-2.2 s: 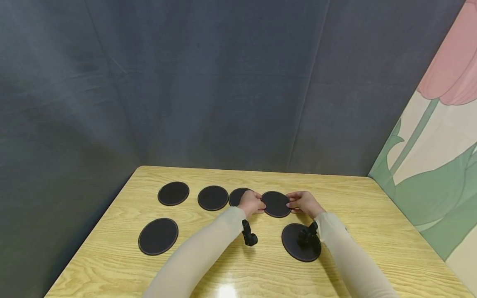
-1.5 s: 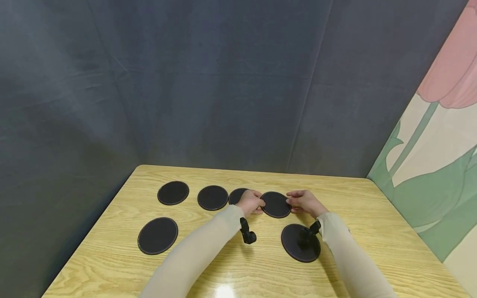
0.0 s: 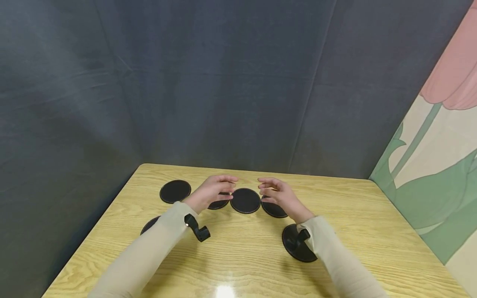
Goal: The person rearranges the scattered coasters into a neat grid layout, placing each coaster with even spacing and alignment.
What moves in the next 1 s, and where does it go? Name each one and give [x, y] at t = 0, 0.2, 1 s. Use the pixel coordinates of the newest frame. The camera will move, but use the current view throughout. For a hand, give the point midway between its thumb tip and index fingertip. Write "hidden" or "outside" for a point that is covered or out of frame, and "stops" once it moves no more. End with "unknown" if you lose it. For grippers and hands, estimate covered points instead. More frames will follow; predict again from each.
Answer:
left hand: [242, 183] [230, 187] [188, 187]
right hand: [265, 186] [254, 188] [214, 195]

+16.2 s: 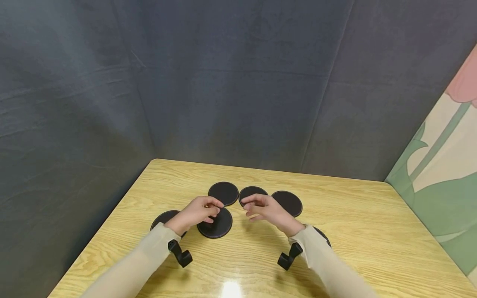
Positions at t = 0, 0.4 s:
left hand: [227, 207] [240, 206]
right hand: [249, 205] [270, 209]

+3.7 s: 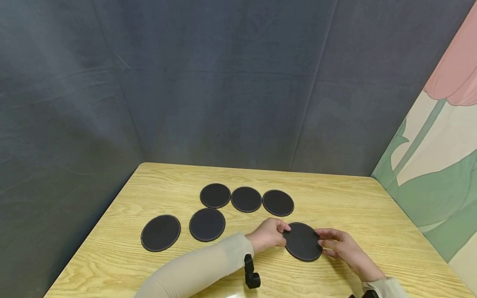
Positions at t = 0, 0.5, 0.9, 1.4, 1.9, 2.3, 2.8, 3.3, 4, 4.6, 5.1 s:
round black coaster: [303, 242] [302, 242] [301, 239] [296, 233] [284, 226] [275, 222] [260, 218] [250, 219] [247, 226] stops
left hand: [292, 239] [291, 237] [291, 233] [286, 225] [275, 219] [265, 215] [251, 212] [240, 214] [238, 222] stops
right hand: [322, 237] [322, 238] [321, 238] [315, 231] [304, 222] [295, 217] [280, 213] [270, 214] [265, 222] stops

